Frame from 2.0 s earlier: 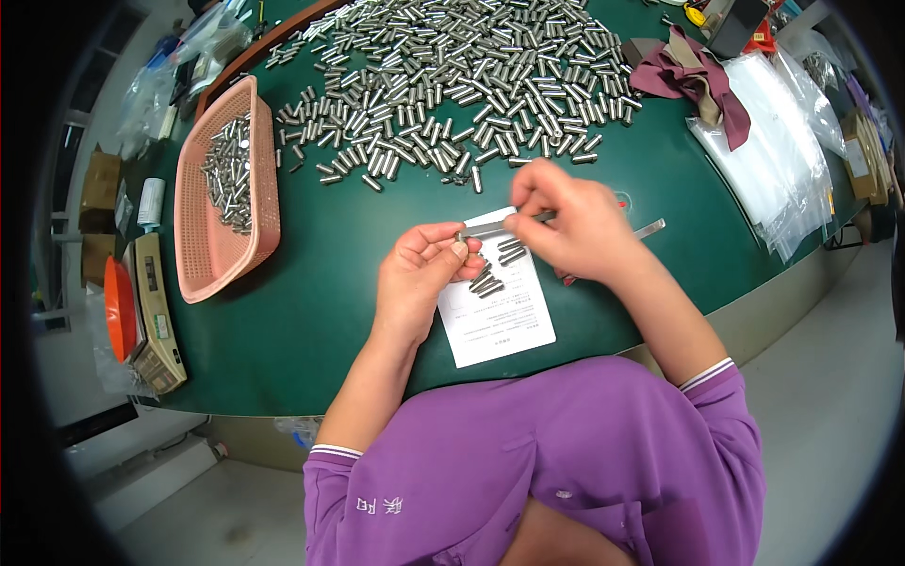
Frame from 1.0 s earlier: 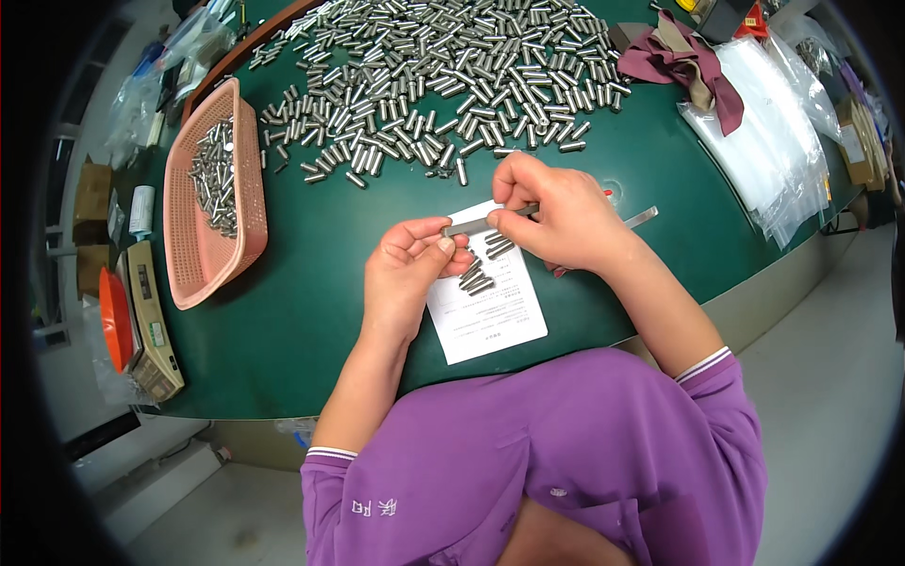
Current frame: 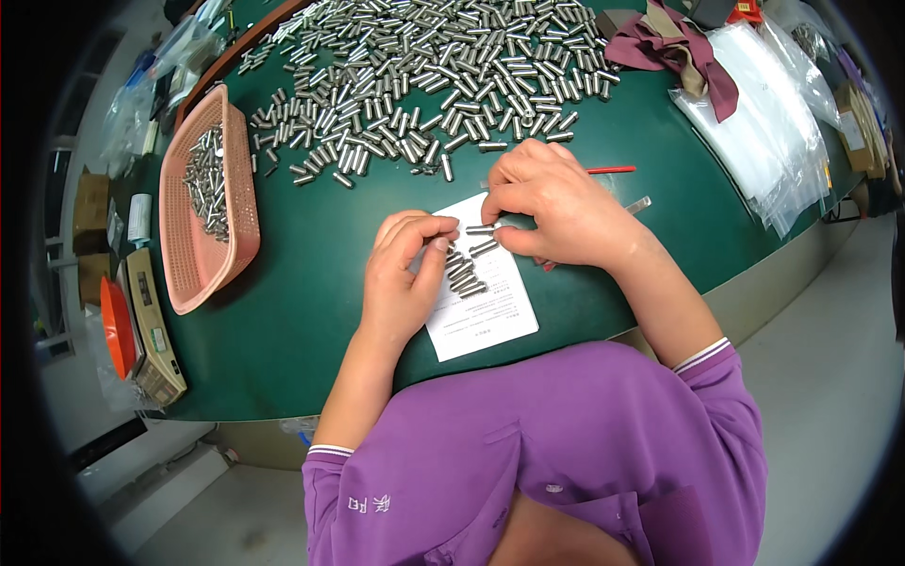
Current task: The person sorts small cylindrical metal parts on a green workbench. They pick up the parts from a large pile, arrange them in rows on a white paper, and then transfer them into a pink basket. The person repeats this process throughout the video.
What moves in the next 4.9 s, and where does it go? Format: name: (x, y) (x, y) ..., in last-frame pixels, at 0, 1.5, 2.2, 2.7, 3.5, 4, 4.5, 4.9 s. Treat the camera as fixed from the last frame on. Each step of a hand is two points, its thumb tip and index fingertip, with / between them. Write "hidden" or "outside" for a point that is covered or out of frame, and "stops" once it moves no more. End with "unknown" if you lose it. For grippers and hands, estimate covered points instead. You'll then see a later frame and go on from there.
flat metal file with red handle: (559, 174) (505, 206) (500, 205) (537, 187) (537, 181) (531, 183) (482, 215) (483, 214)
small steel pin: (481, 229) (456, 223) (461, 222) (455, 227) (451, 226) stops
left hand: (437, 242)/(447, 222) (456, 236)/(448, 204) (463, 237)/(450, 207) (466, 243)/(451, 217) (458, 242)/(445, 208) (453, 238)/(441, 204) stops
right hand: (505, 229)/(500, 219) (499, 202)/(508, 197) (482, 213)/(491, 202) (519, 192)/(527, 188) (516, 187)/(526, 184) (509, 190)/(521, 186) (475, 210)/(486, 203) (482, 201)/(494, 195)

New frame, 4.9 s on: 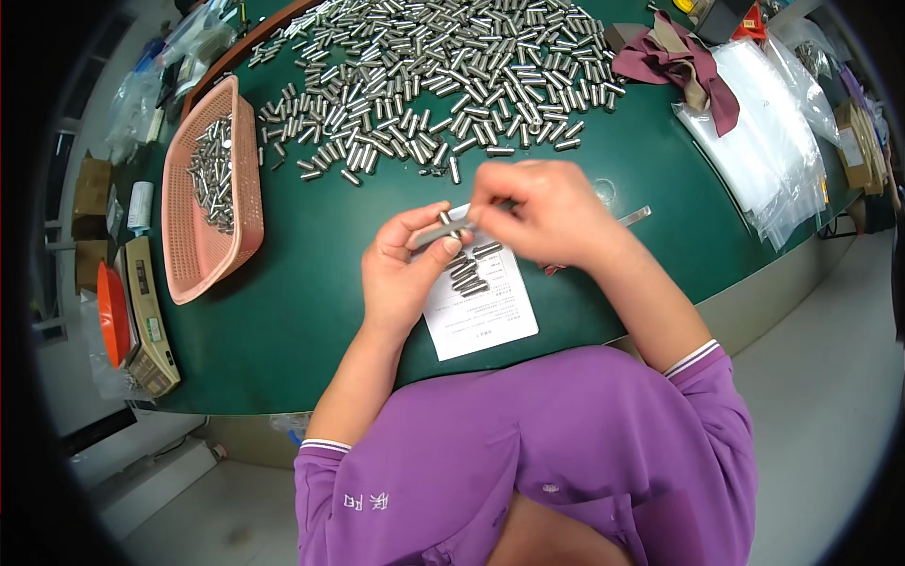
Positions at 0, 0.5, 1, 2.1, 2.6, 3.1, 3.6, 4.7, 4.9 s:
flat metal file with red handle: (488, 216) (509, 224) (508, 212) (497, 232) (496, 217) (501, 211) (506, 207) (543, 174) (544, 174)
small steel pin: (450, 225) (416, 251) (434, 258) hidden hidden hidden hidden hidden hidden
bunch of small steel pins: (467, 276) (467, 276) (467, 276) (461, 270) (458, 263) (458, 259) (463, 266) stops
left hand: (451, 238)/(443, 206) (418, 257)/(403, 245) (429, 266)/(427, 259) (442, 274)/(434, 261) (428, 254)/(421, 246) (441, 279)/(435, 270) (461, 301)/(453, 285) (469, 296)/(423, 231) (470, 298)/(429, 231)
right hand: (487, 204)/(499, 199) (507, 248)/(501, 225) (501, 228)/(489, 216) (497, 248)/(484, 230) (482, 240)/(486, 219) (493, 228)/(490, 217) (498, 223)/(493, 208) (505, 206)/(497, 199) (499, 239)/(485, 235)

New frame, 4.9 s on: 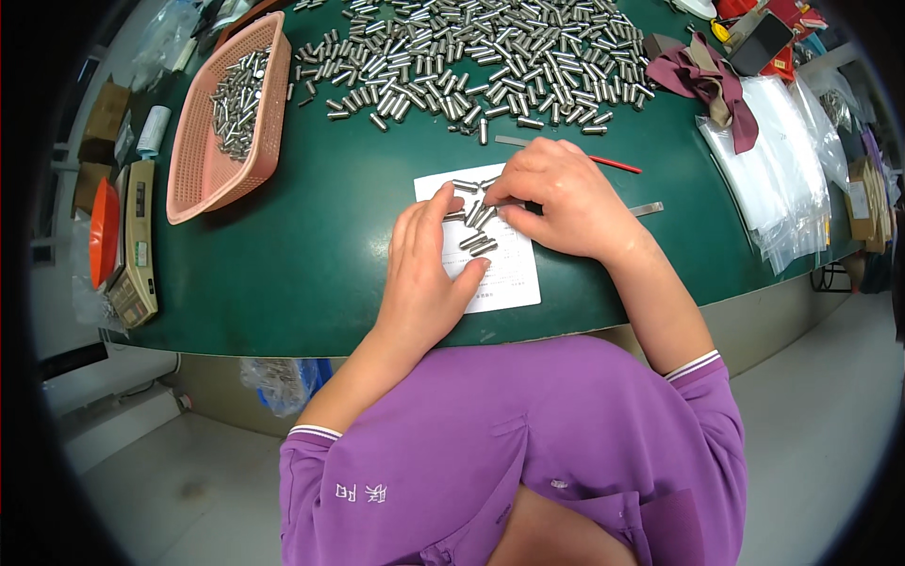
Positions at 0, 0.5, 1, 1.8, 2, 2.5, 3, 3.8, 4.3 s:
bunch of small steel pins: (478, 229) (479, 238) (482, 238) (475, 246) (474, 247) (462, 253) (470, 250) stops
left hand: (474, 262)/(449, 184) (467, 267)/(447, 178) (461, 259)/(467, 170) (458, 273)/(442, 190) (458, 273)/(433, 190) (429, 276)/(409, 193) (448, 277)/(430, 198) (467, 270)/(456, 232) (459, 278)/(442, 198)
right hand: (515, 207)/(502, 199) (511, 231)/(501, 213) (512, 237)/(505, 213) (509, 252)/(492, 223) (505, 256)/(487, 222) (506, 257)/(482, 225) (509, 227)/(486, 214) (515, 205)/(491, 196) (513, 213)/(489, 204)

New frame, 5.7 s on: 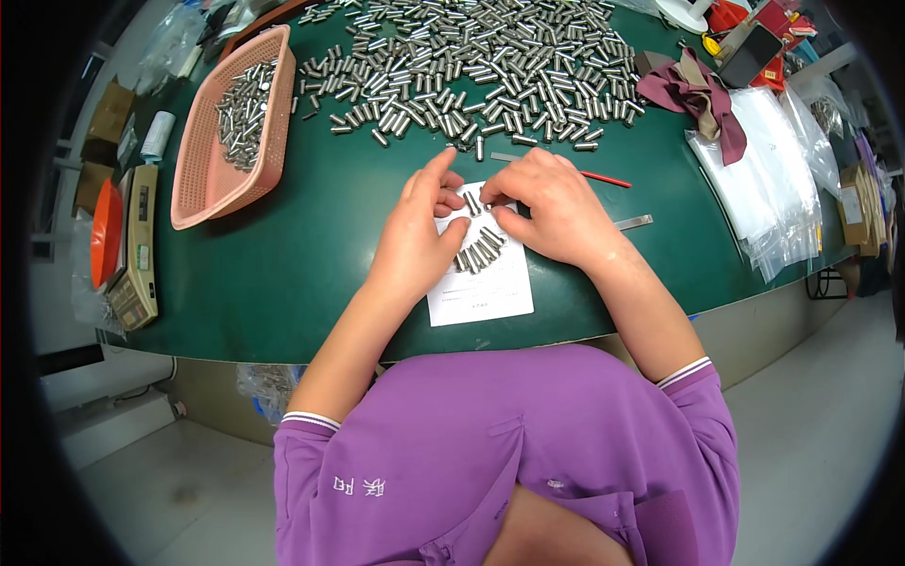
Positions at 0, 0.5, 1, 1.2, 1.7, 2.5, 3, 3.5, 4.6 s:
small steel pin: (472, 202) (475, 202) (472, 202) (475, 204) (479, 199) (473, 188) (477, 191) (476, 191) (452, 172)
left hand: (459, 220)/(451, 152) (445, 208)/(456, 146) (457, 221)/(441, 143) (471, 221)/(453, 142) (485, 216)/(462, 138) (472, 205)/(427, 126) (473, 210)/(427, 126) (475, 209)/(444, 141) (447, 185)/(451, 150)
right hand: (503, 212)/(497, 200) (504, 212)/(505, 192) (505, 213)/(509, 197) (508, 213)/(510, 199) (517, 208)/(515, 195) (526, 176)/(506, 160) (499, 199)/(504, 192) (502, 193)/(507, 185) (539, 156)/(542, 149)

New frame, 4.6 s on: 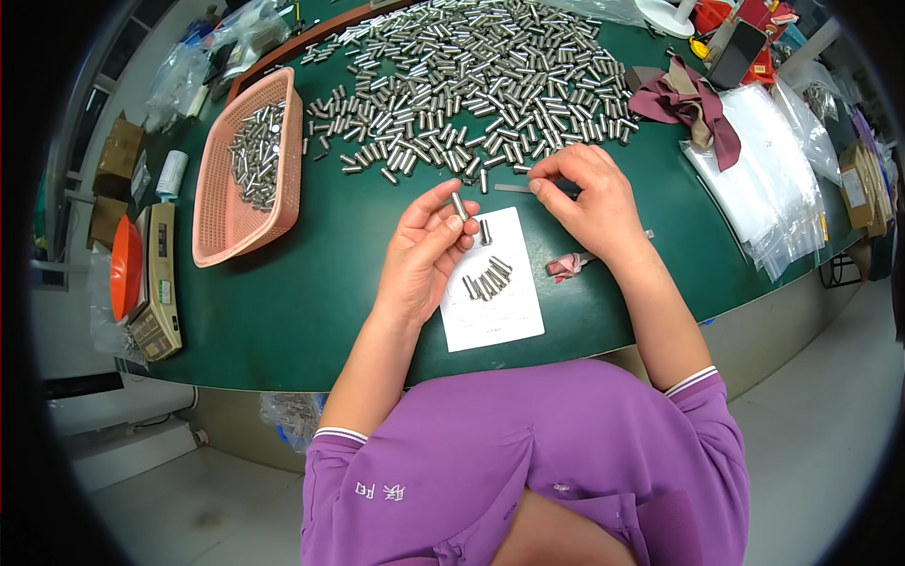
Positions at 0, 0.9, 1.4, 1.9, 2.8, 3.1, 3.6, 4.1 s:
small steel pin: (460, 207) (464, 235) (451, 242) (473, 241) hidden hidden hidden hidden
small steel pin: (485, 232) (475, 235) (461, 242) (482, 240) hidden hidden hidden hidden
left hand: (455, 220)/(457, 185) (466, 256)/(463, 225) (465, 259)/(457, 233) (479, 253)/(474, 223) (497, 298)/(491, 263) (485, 303)/(477, 268) (462, 308)/(459, 274) (450, 309)/(453, 250)
right hand: (540, 185)/(543, 178) (509, 243)/(495, 243) (513, 212)/(491, 184) (517, 241)/(500, 229) (532, 233)/(514, 235) (524, 259)/(498, 253) (509, 293)/(499, 260) (499, 297)/(493, 267)

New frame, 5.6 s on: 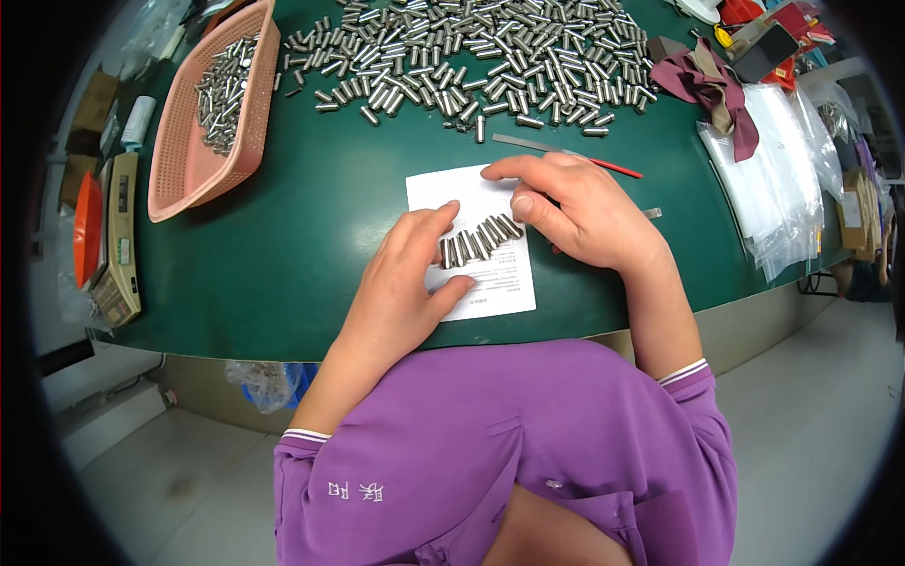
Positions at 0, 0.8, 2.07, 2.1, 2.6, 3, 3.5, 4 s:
left hand: (461, 284)/(457, 207) (444, 289)/(437, 209) (441, 282)/(436, 207) (441, 282)/(437, 208) (443, 283)/(440, 215) (447, 282)/(446, 225) (479, 275)/(478, 231) (478, 271)/(478, 231)
right hand: (517, 202)/(499, 177) (509, 202)/(490, 181) (519, 214)/(494, 215) (519, 208)/(491, 207) (532, 214)/(500, 186) (521, 227)/(502, 202) (516, 244)/(506, 232) (513, 224)/(509, 216)

